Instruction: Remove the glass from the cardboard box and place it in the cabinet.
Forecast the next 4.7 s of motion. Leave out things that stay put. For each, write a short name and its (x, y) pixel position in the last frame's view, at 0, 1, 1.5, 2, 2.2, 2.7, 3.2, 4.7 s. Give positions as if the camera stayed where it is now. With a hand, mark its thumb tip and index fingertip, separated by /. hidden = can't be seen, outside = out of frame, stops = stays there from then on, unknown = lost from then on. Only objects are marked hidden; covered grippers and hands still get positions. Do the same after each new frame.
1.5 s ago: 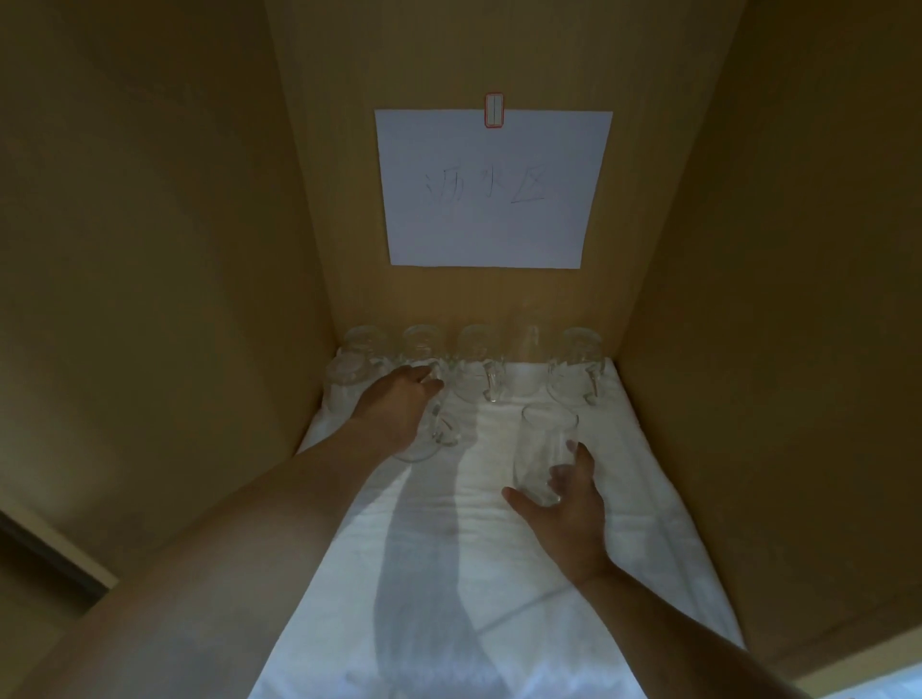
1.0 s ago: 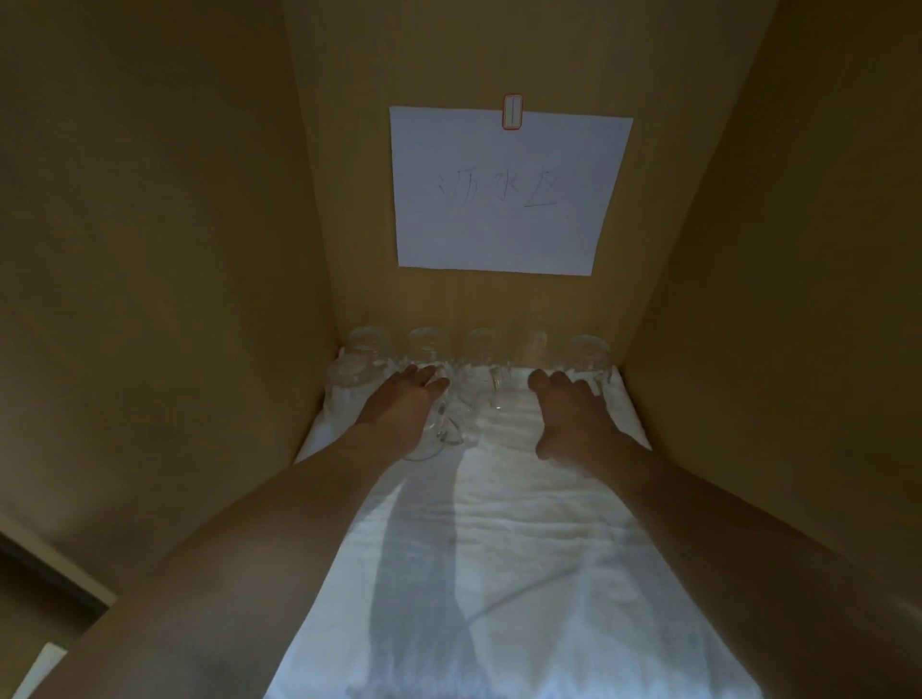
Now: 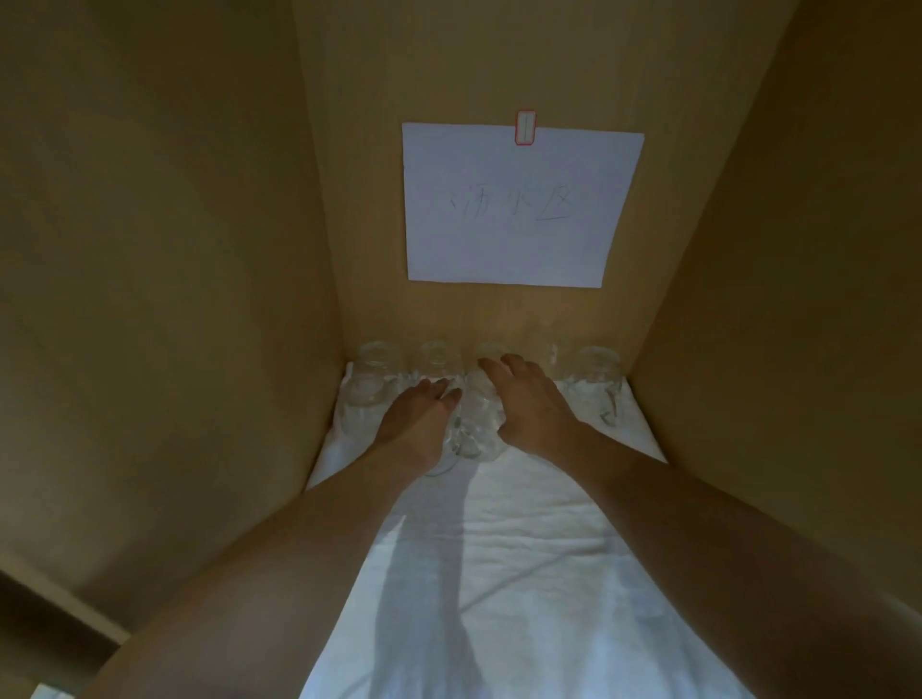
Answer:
left hand: (430, 426)/(457, 376) (498, 490)/(482, 417) (506, 643)/(470, 535) outside/(338, 646) outside outside outside (64, 652)/(33, 621)
right hand: (510, 425)/(486, 356) (540, 510)/(562, 421) (554, 662)/(575, 537) outside/(460, 637) outside outside outside (97, 669)/(166, 621)

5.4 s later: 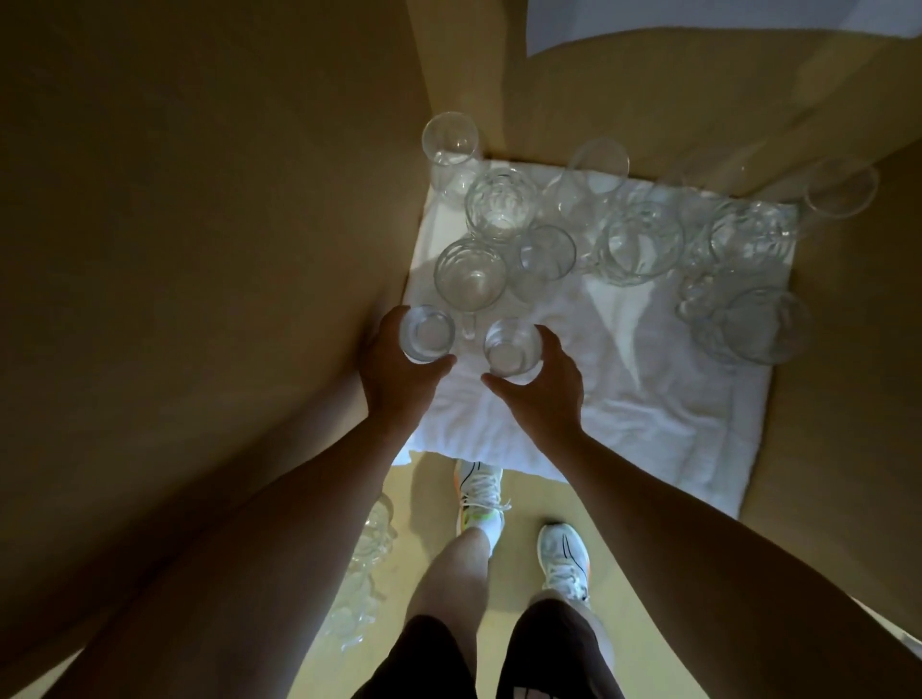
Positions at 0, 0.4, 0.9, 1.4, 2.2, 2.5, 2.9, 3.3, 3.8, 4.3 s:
tall clear glass tumbler: (428, 336) (430, 354) (421, 427) hidden hidden hidden hidden hidden hidden hidden
tall clear glass tumbler: (513, 349) (548, 365) (890, 438) hidden hidden hidden hidden hidden hidden hidden
left hand: (458, 362)/(418, 318) (474, 386)/(421, 338) (601, 554)/(329, 371) unknown
right hand: (481, 374)/(533, 328) (503, 396)/(564, 343) (686, 501)/(816, 330) unknown

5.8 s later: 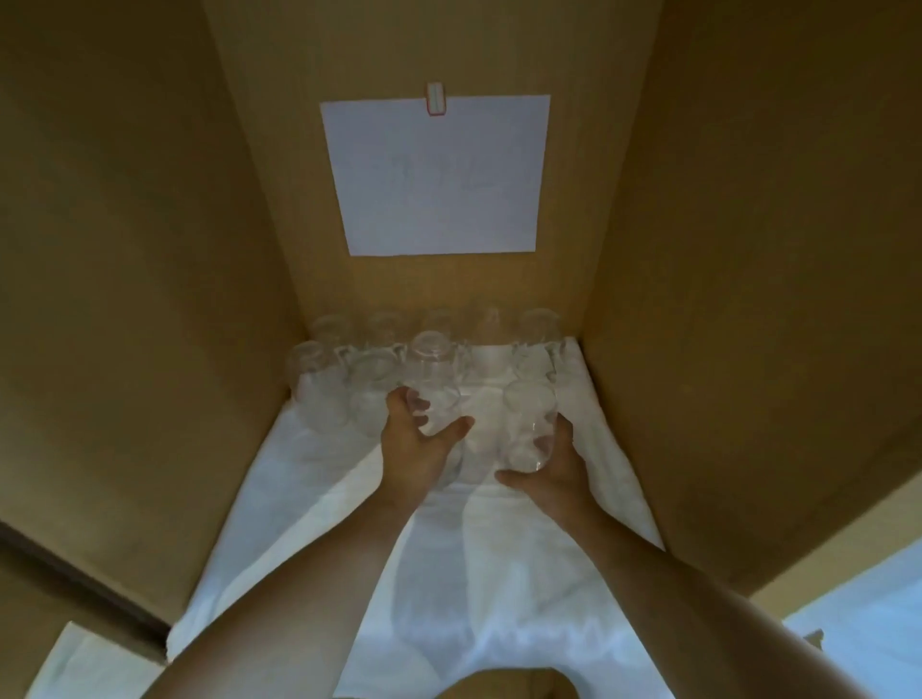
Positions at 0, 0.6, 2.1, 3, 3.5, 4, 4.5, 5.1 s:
tall clear glass tumbler: (435, 432) (441, 430) (442, 429) (482, 392) (521, 417) (537, 376) (533, 375) (539, 365)
tall clear glass tumbler: (529, 425) (513, 395) (488, 360) stops
left hand: (470, 417)/(419, 394) (468, 408)/(425, 385) (466, 405)/(425, 381) (521, 378)/(471, 345) (476, 402)/(432, 361) (467, 429)/(449, 391) (465, 419)/(451, 387) (472, 408)/(464, 379)
right hand: (491, 477)/(542, 415) (495, 428)/(544, 384) (470, 372)/(504, 322) (517, 391)/(467, 408) (536, 384)/(553, 394) (515, 400)/(535, 350) (506, 385)/(521, 337) (505, 392)/(533, 332)

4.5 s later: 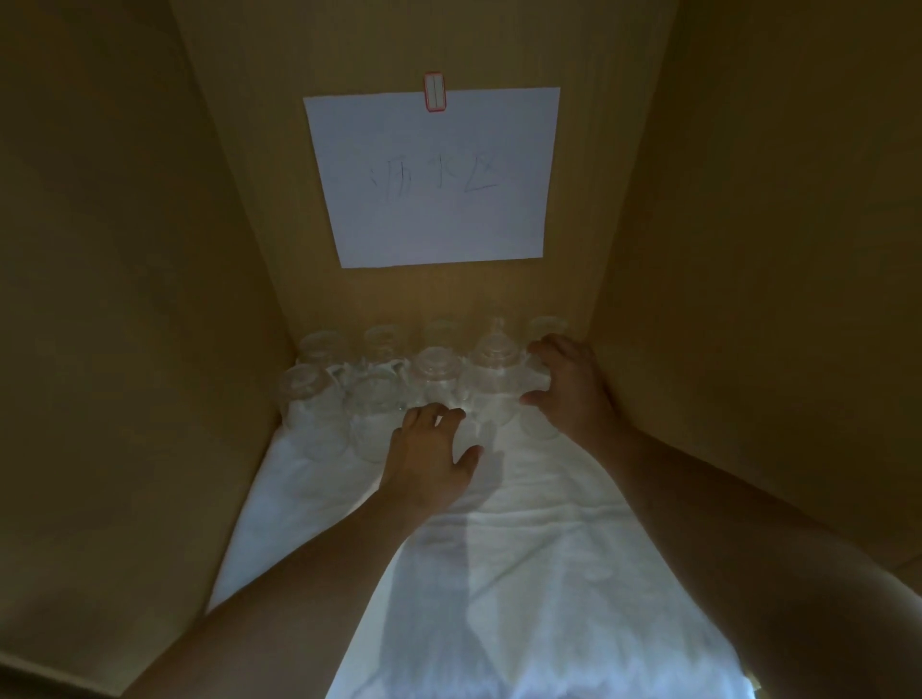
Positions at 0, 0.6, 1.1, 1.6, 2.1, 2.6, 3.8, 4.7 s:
left hand: (478, 443)/(459, 407) (484, 430)/(472, 397) (477, 438)/(470, 402) (505, 479)/(485, 424) (470, 698)/(431, 600) outside outside outside
right hand: (518, 403)/(531, 350) (519, 412)/(546, 345) (511, 448)/(547, 378) (534, 517)/(572, 430) outside/(559, 583) outside/(349, 681) outside outside/(77, 658)

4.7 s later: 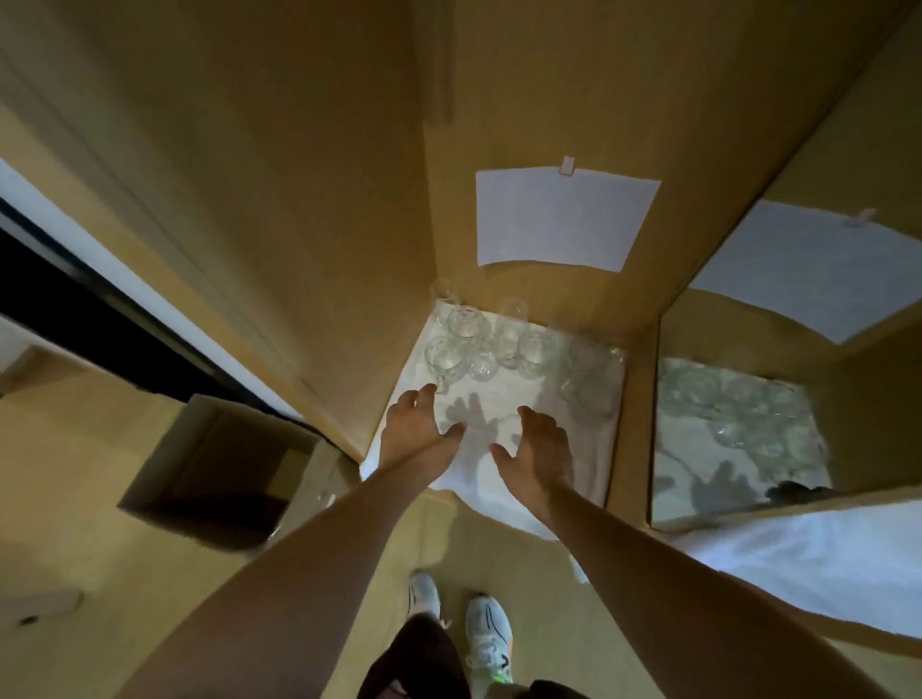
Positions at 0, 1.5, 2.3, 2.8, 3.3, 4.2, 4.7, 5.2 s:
dimpled glass mug with handle: (445, 357) (445, 357) (436, 349) (424, 290) (400, 157) (643, 244) hidden hidden
tall clear glass tumbler: (483, 362) (483, 362) (502, 376) (506, 330) (532, 212) hidden hidden hidden
left hand: (461, 423)/(429, 385) (455, 384)/(438, 385) (432, 367)/(428, 377) (421, 313)/(421, 321) (381, 183)/(370, 192) unknown
right hand: (492, 440)/(523, 406) (465, 364)/(498, 344) (478, 382)/(512, 365) (478, 344)/(509, 323) (491, 213)/(561, 171) unknown

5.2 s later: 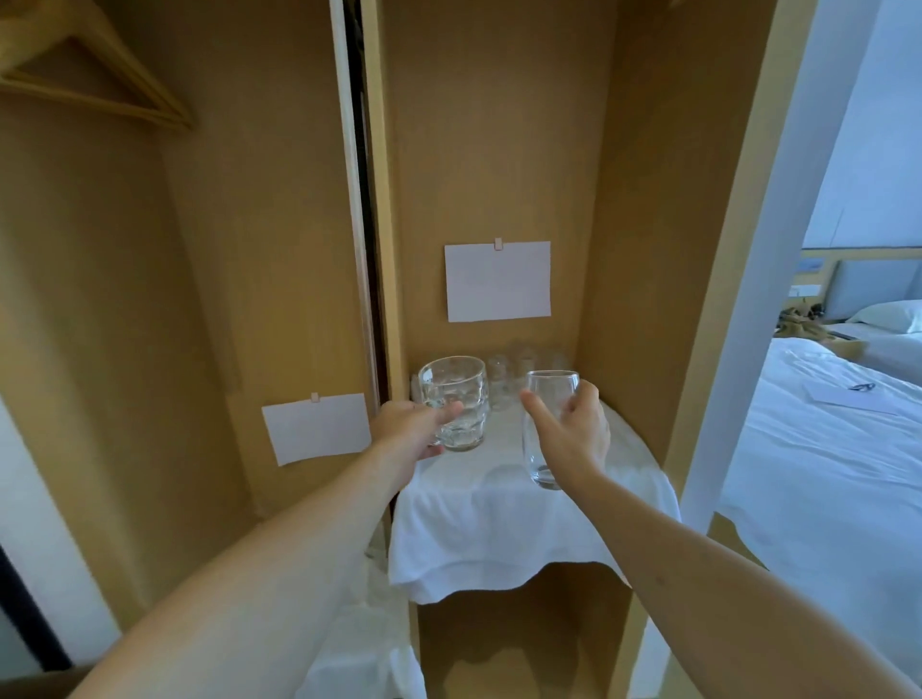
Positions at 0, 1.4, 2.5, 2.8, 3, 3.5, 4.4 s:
dimpled glass mug with handle: (454, 402) (506, 414) (512, 414) (514, 414) (516, 410) (508, 411) (521, 418)
tall clear glass tumbler: (550, 429) (561, 409) stops
left hand: (464, 405)/(439, 417) (510, 412)/(495, 421) (499, 422)/(497, 414) (518, 430)/(512, 406) (534, 422)/(512, 408) (519, 417)/(502, 395) (537, 406)/(535, 394)
right hand: (527, 390)/(561, 402) (543, 394)/(578, 390) (546, 420)/(570, 414) stops

